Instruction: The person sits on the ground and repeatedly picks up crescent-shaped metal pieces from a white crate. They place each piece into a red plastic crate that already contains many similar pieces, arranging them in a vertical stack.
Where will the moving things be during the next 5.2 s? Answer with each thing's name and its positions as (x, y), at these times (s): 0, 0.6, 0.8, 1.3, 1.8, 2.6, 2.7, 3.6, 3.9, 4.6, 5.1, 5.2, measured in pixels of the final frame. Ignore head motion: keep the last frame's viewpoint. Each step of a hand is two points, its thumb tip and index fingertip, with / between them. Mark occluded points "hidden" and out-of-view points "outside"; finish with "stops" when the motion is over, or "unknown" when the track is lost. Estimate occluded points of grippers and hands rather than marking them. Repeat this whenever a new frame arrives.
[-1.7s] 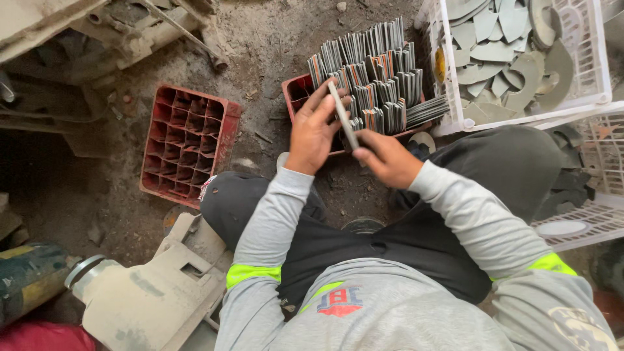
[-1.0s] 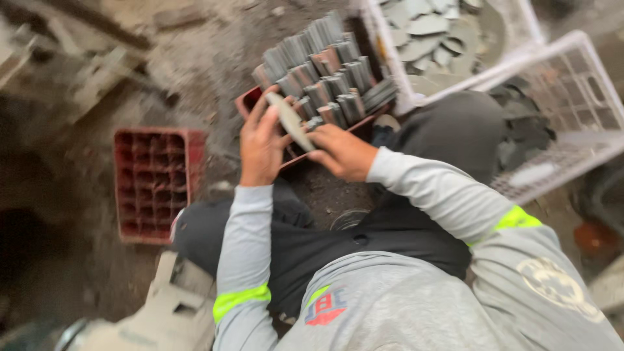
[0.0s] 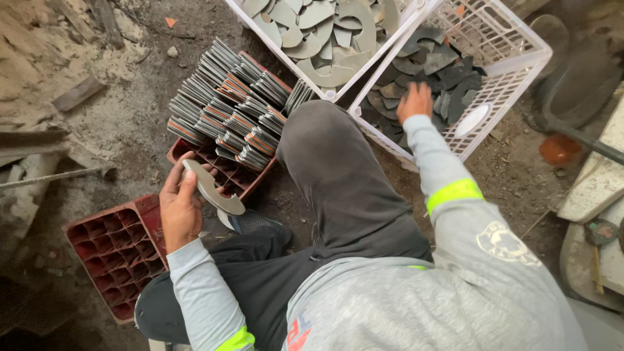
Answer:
stack of light grey crescent pieces: (210, 190) (217, 193) (230, 179) (232, 183) (218, 193) (209, 181) (210, 177) (134, 163) (161, 144) (184, 132) stops
dark grey crescent piece: hidden (447, 59) (433, 14) (226, 130) (226, 154) (230, 160) hidden hidden hidden hidden hidden hidden
left hand: (190, 172)/(189, 155) (197, 167)/(195, 160) (201, 161)/(202, 153) (205, 153)/(204, 139) (198, 156)/(193, 146) (196, 153)/(200, 134) (205, 153)/(206, 133) (145, 135)/(115, 117) (166, 125)/(141, 107) (194, 129)/(173, 115) (187, 130)/(162, 116) (162, 128)/(140, 113)
right hand: (402, 93)/(414, 73) (429, 61)/(447, 49) (477, 8)/outside (262, 131)/(250, 123) (250, 159)/(226, 153) (249, 178)/(220, 155) (250, 176)/(220, 151) (233, 125)/(213, 82) (246, 142)/(227, 116) (260, 160)/(255, 140) (248, 174)/(237, 151) (240, 180)/(222, 154)

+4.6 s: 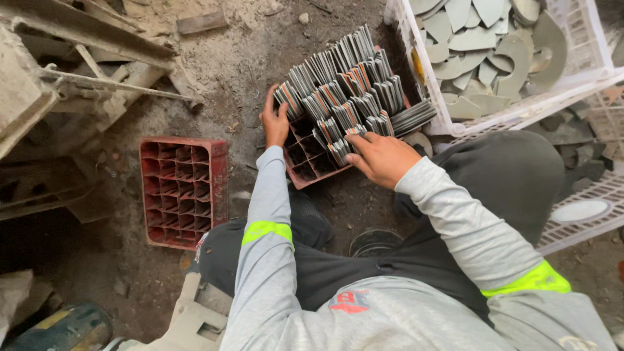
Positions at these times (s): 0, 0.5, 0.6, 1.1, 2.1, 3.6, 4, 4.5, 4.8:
stack of light grey crescent pieces: hidden hidden hidden hidden (482, 20) (340, 136) (323, 151) (297, 160) (291, 158)
left hand: (287, 97)/(275, 77) (278, 95)/(263, 73) (259, 85)/(247, 62) (209, 122)/(202, 114) (289, 126)/(284, 106) (312, 128)/(316, 104) (295, 130)/(301, 103) (285, 146)/(285, 116) (294, 161)/(302, 141)
right hand: (350, 158)/(350, 136) (332, 166)/(330, 139) (327, 170)/(322, 139) (452, 50)/(454, 30) (494, 53)/(488, 48) (359, 164)/(350, 133) (341, 191)/(323, 162) (399, 167)/(398, 140) (547, 123)/(558, 126)

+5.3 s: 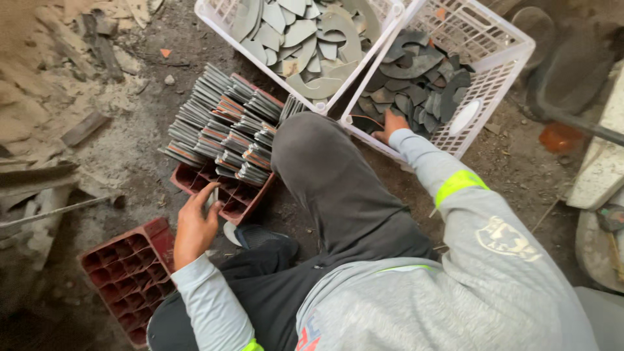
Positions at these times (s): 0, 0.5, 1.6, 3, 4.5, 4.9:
stack of light grey crescent pieces: (212, 200) (203, 207) (223, 176) (209, 181) (211, 158) (219, 157)
dark crescent piece with orange side: (369, 121) (417, 40) (207, 139) (215, 182) hidden hidden
left hand: (219, 203)/(216, 182) (203, 196)/(191, 175) (190, 171)/(183, 168) (181, 176)/(182, 155) (205, 146)/(183, 135) (220, 152)/(200, 138)
right hand: (368, 135)/(381, 114) (425, 50)/(422, 41) (236, 148)/(224, 145) (236, 199)/(204, 179) (246, 164)/(218, 134) (247, 167)/(219, 140)

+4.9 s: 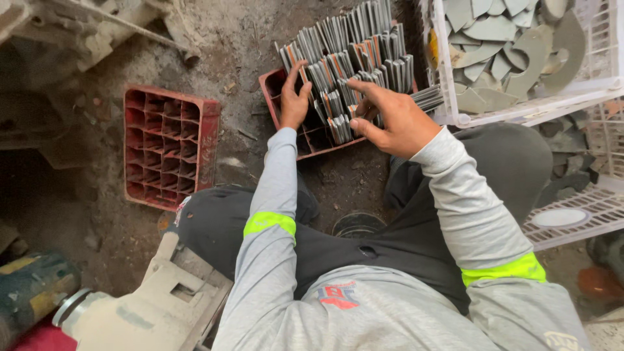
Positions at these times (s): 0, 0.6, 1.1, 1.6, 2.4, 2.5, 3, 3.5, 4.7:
left hand: (312, 81)/(305, 56) (310, 87)/(296, 80) (315, 89)/(304, 89) (313, 76)/(294, 39) (315, 84)/(294, 57) (312, 84)/(292, 73) (300, 80)/(288, 74) (231, 61)/(226, 45) (457, 97)/(461, 92)
right hand: (355, 125)/(350, 80) (353, 125)/(347, 84) (352, 127)/(346, 95) (353, 128)/(349, 98) (351, 127)/(349, 96) (354, 128)/(353, 97) (330, 133)/(328, 100) (493, 27)/(494, 16) outside

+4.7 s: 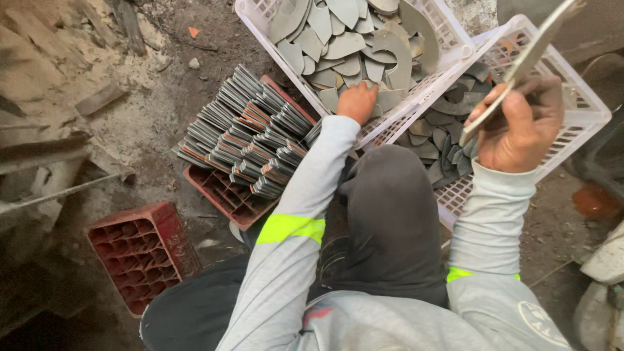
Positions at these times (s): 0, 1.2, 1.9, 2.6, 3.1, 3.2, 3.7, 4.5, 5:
stack of light grey crescent pieces: (522, 66) (242, 188) (256, 196) (275, 186) (248, 199) (240, 209) (224, 202) (264, 204) (277, 198)
dark grey crescent piece: hidden hidden hidden hidden hidden hidden hidden (463, 117) (358, 140)
left hand: (371, 94)/(373, 88) (206, 174)/(216, 145) (225, 179)/(229, 155) (218, 195)/(230, 163) (221, 188)/(229, 162) (208, 193)/(213, 167) (192, 196)/(192, 172) (232, 184)/(231, 180) (246, 183)/(246, 173)
right hand: (508, 86)/(518, 89) (277, 226)/(244, 210) (286, 228)/(256, 212) (310, 208)/(283, 167) (278, 231)/(247, 212) (283, 232)/(249, 214) (415, 139)/(432, 123) (484, 124)/(487, 121) (347, 160)/(335, 122)

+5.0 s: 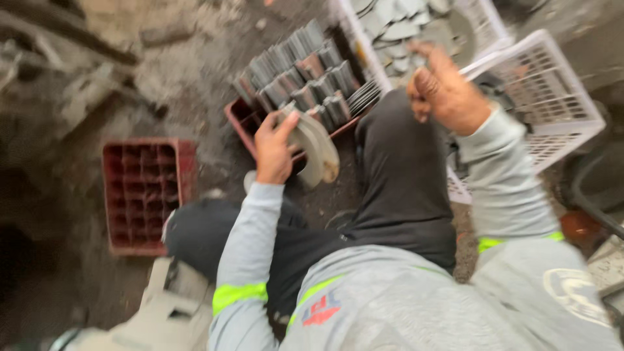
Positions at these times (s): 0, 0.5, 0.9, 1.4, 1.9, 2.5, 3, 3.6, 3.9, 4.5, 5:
stack of light grey crescent pieces: (314, 142) (301, 137) (308, 144) (293, 118) (300, 114) (301, 116) (302, 109) (259, 104) (250, 106) (263, 111) (260, 111)
dark grey crescent piece: (419, 73) (313, 109) (307, 125) (297, 115) hidden hidden hidden hidden hidden hidden hidden
left hand: (292, 117)/(292, 113) (283, 107)/(287, 105) (289, 114)/(295, 105) (275, 107)/(283, 92) (274, 92)/(277, 72) (281, 90)/(287, 74) (286, 91)/(285, 69) (244, 89)/(233, 65) (246, 92)/(232, 75) (262, 101)/(254, 84) (264, 102)/(236, 91)
right hand: (407, 88)/(401, 58) (319, 113)/(324, 103) (310, 131)/(302, 114) (304, 136)/(294, 107) (312, 148)/(300, 108) (318, 154)/(303, 110) (320, 148)/(304, 106) (324, 130)/(319, 86) (322, 129)/(312, 99) (315, 148)/(303, 122) (311, 162)/(301, 137)

